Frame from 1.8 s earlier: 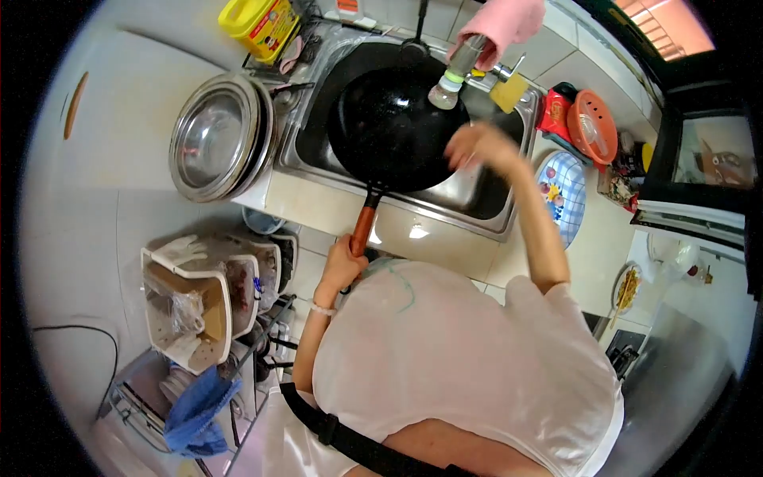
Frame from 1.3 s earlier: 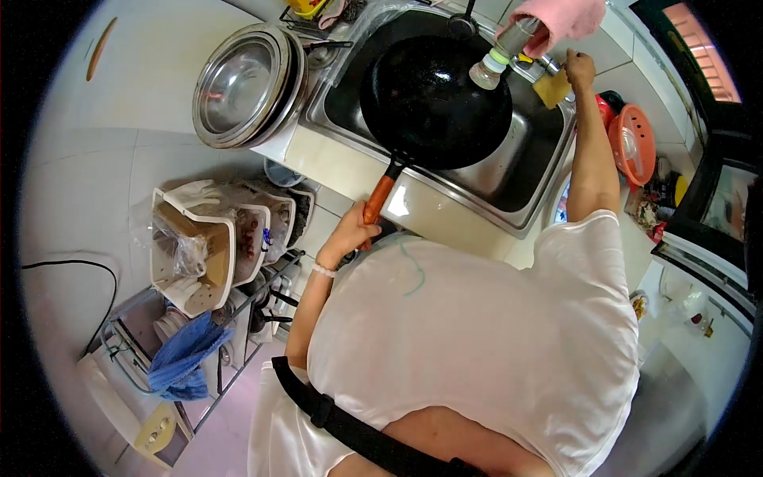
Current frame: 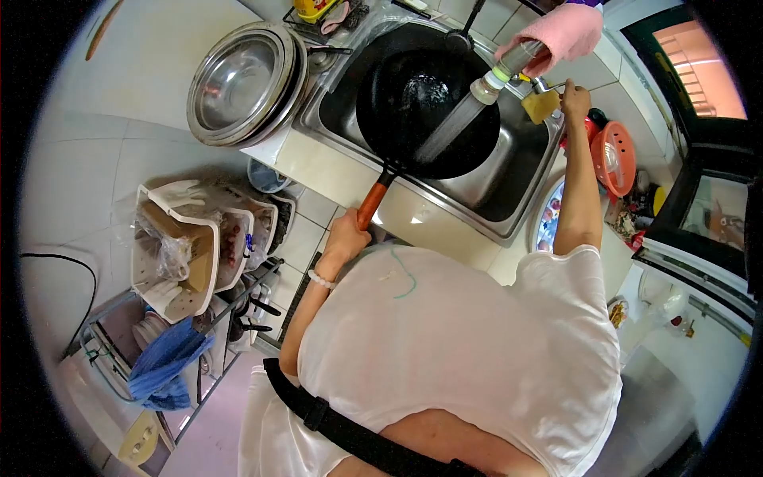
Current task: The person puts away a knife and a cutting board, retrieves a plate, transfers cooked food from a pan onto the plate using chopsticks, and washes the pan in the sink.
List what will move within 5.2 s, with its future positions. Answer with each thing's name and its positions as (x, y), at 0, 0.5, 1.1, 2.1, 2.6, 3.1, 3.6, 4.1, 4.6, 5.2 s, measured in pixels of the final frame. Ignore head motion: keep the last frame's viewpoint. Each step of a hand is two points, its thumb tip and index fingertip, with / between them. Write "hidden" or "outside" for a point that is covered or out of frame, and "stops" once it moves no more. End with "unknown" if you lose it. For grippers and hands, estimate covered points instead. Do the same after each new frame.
long-handled pot scrubber: (470, 23) (470, 23) (470, 23) outside (438, 14) outside (432, 112) (449, 157) (456, 126) (410, 149)
right hand: (566, 79)/(564, 92) (560, 73)/(559, 89) (615, 17)/(611, 16) outside outside outside (429, 126)/(430, 108) (466, 185)/(458, 167) (479, 162)/(471, 138) (434, 184)/(433, 166)

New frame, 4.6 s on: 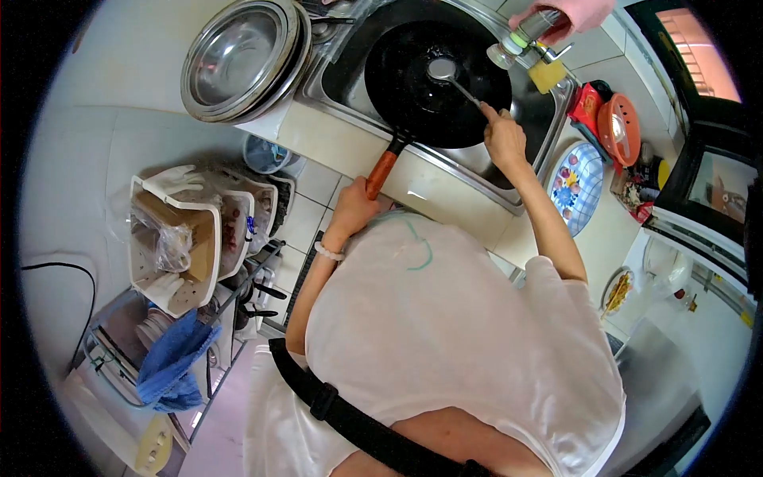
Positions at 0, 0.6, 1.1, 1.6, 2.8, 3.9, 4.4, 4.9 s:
long-handled pot scrubber: (466, 93) (421, 116) (453, 132) (461, 118) (442, 103) (461, 69) (491, 81) (470, 109)
right hand: (493, 129)/(484, 105) (449, 151)/(446, 133) (485, 156)/(476, 136) (488, 144)/(484, 128) (468, 132)/(465, 121) (472, 98)/(464, 79) (507, 105)/(507, 104) (492, 127)/(485, 116)

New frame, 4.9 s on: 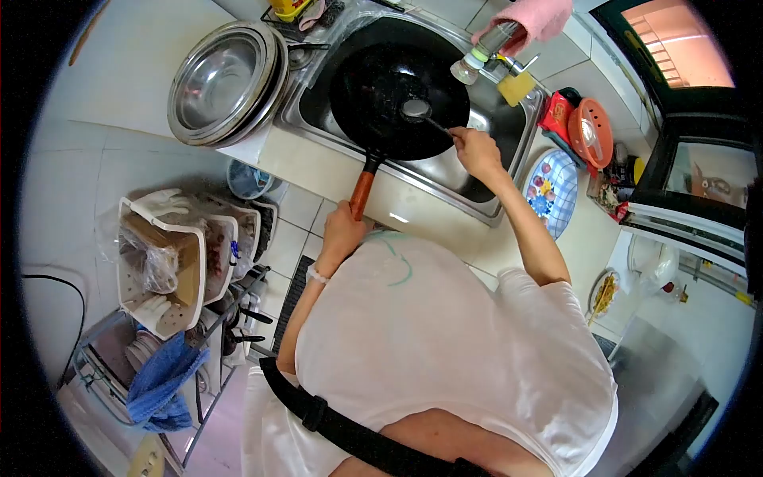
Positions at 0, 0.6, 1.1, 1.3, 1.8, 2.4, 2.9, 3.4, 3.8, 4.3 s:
long-handled pot scrubber: (439, 126) (423, 105) (454, 100) (431, 114) (444, 106) (462, 138) (438, 126) (418, 135) (416, 127) (385, 126)
right hand: (461, 142)/(453, 132) (445, 124)/(439, 117) (474, 128)/(465, 111) (455, 130)/(448, 118) (469, 124)/(466, 116) (484, 144)/(476, 136) (454, 143)/(448, 134) (439, 149)/(431, 144) (432, 137)/(429, 133) (416, 139)/(412, 135)

